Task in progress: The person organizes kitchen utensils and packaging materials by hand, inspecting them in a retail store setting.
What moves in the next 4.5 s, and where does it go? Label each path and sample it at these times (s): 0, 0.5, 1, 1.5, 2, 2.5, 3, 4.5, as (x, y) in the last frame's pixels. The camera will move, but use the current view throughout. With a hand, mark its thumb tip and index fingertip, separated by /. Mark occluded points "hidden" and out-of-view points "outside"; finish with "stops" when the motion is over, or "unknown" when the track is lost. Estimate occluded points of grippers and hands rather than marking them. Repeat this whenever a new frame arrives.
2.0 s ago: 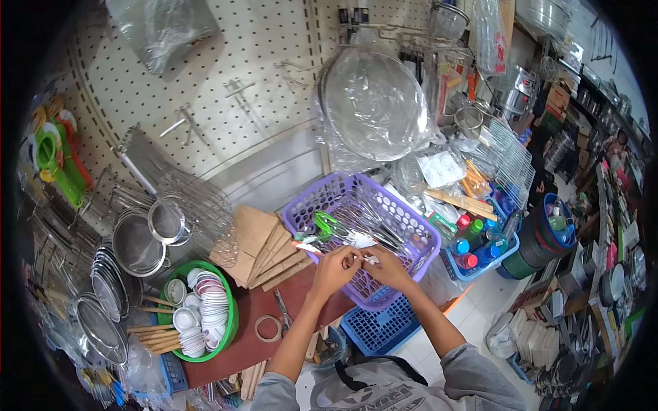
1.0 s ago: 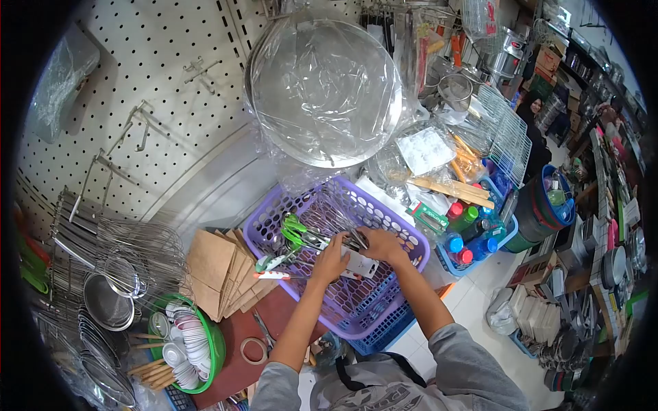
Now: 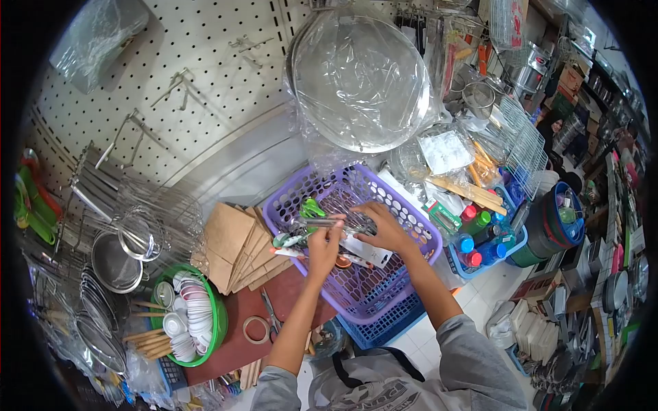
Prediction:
steel wire whisk: (337, 223) (288, 225) (235, 279) (180, 323) (143, 308) (104, 300) (91, 279) (97, 246)
left hand: (339, 223)/(342, 217) (287, 228)/(293, 226) (228, 296)/(231, 283) (168, 338)/(167, 325) (145, 325)/(149, 319) (72, 305)/(62, 292) (59, 279)/(48, 265) (71, 255)/(57, 238)
right hand: (358, 236)/(353, 209) (324, 261)/(314, 248) (263, 310)/(247, 302) (199, 331)/(201, 331) (103, 319)/(93, 292) (74, 306)/(61, 285) (65, 285)/(52, 265) (76, 248)/(60, 231)

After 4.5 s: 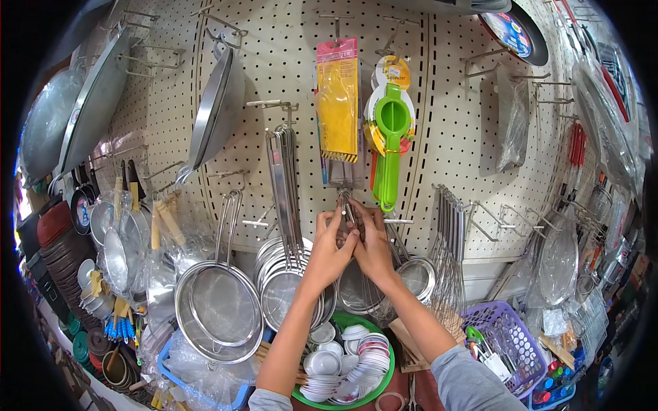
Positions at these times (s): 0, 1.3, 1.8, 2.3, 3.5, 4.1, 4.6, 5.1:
steel wire whisk: hidden hidden hidden hidden (507, 355) (507, 342) (500, 336) (461, 358)
left hand: (355, 234)/(339, 199) (455, 328)/(450, 327) (498, 356)/(497, 352) (506, 363)/(506, 362) (503, 357)/(513, 341) (512, 340)/(511, 341) (509, 341)/(507, 337) (471, 358)/(470, 353)
right hand: (350, 232)/(354, 201) (453, 348)/(457, 320) (496, 363)/(496, 347) (507, 367)/(505, 357) (511, 356)/(509, 346) (512, 354)/(517, 338) (511, 353)/(500, 350) (472, 375)/(454, 373)

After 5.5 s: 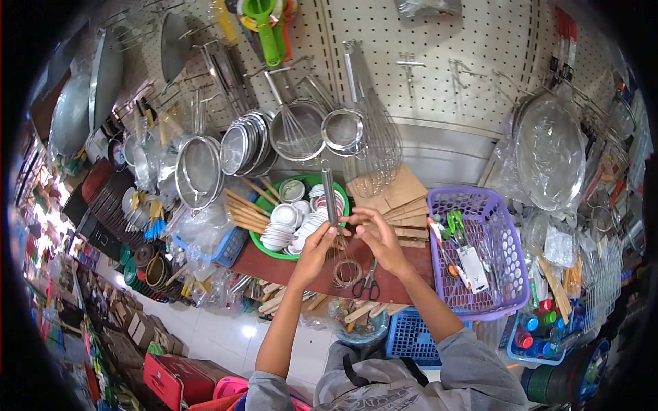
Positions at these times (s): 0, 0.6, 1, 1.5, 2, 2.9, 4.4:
steel wire whisk: (335, 226) (298, 220) (278, 184) (262, 128) (266, 118) (279, 109) (273, 113)
left hand: (335, 228)/(346, 223) (292, 223)/(284, 203) (259, 162)/(245, 134) (249, 109)/(237, 84) (252, 98)/(242, 75) (268, 92)/(257, 70) (342, 174)/(345, 167)
right hand: (356, 229)/(354, 210) (282, 202)/(279, 168) (263, 165)/(261, 132) (248, 110)/(246, 81) (250, 98)/(250, 73) (272, 96)/(265, 69) (346, 194)/(348, 171)

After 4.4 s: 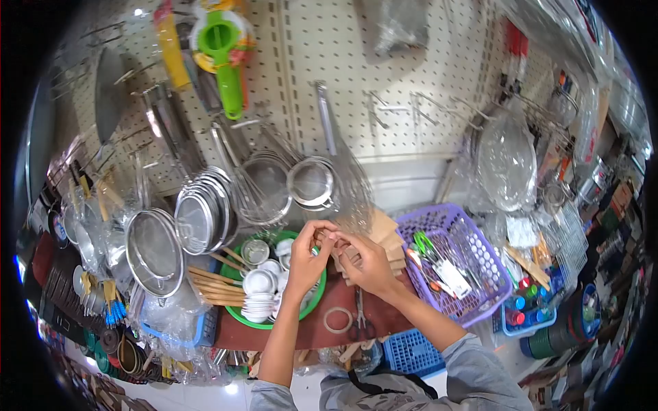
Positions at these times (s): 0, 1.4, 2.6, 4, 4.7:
steel wire whisk: hidden hidden (454, 274) (381, 269) (327, 290)
left hand: (334, 237)/(334, 228) (453, 276)/(457, 263) (447, 277)/(460, 259) (392, 263)/(396, 258) (329, 289)/(328, 279)
right hand: (339, 255)/(337, 231) (460, 284)/(461, 279) (457, 273)/(453, 285) (402, 297)/(391, 283) (312, 270)/(303, 234)

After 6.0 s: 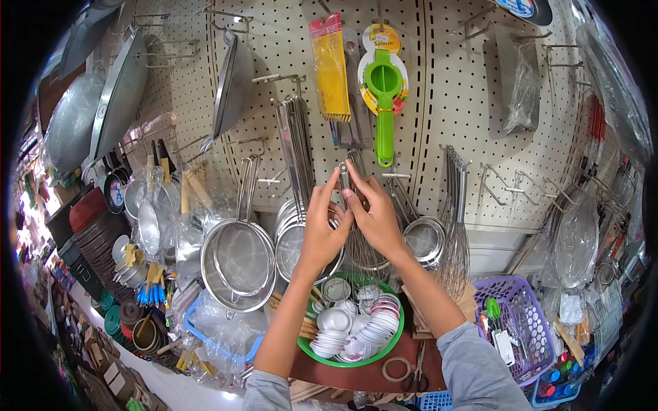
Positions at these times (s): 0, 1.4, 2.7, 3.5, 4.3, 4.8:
steel wire whisk: (347, 221) (354, 206) (357, 215) stops
steel wire whisk: hidden hidden hidden hidden (507, 343) (520, 335)
left hand: (349, 210)/(336, 169) (352, 199)/(343, 161) (454, 318)/(456, 313) (513, 344)/(516, 342) (513, 341)/(522, 331) (516, 336)/(523, 325)
right hand: (346, 195)/(349, 161) (353, 184)/(354, 155) (458, 334)/(455, 313) (517, 347)/(519, 338) (508, 355)/(513, 349) (523, 334)/(520, 329)

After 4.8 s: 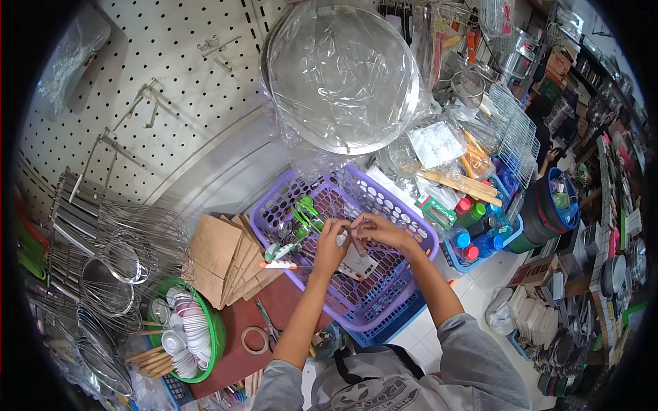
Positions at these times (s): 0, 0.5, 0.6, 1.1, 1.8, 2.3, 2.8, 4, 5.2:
steel wire whisk: (354, 236) (316, 230) (308, 238) (240, 288) (182, 371) (169, 381) (119, 372) (68, 327) (67, 324)
left hand: (349, 239)/(348, 223) (317, 234)/(316, 226) (308, 237)/(307, 228) (237, 287)/(237, 271) (181, 371)/(173, 359) (176, 372)/(169, 363) (109, 360)/(92, 346) (59, 308)/(48, 295) (87, 331)/(76, 322)
right hand: (356, 234)/(350, 227) (343, 254)/(337, 229) (335, 258)/(327, 233) (273, 310)/(264, 289) (209, 372)/(200, 359) (148, 371)/(130, 349) (109, 358)/(91, 338) (60, 309)/(46, 291) (96, 332)/(79, 312)

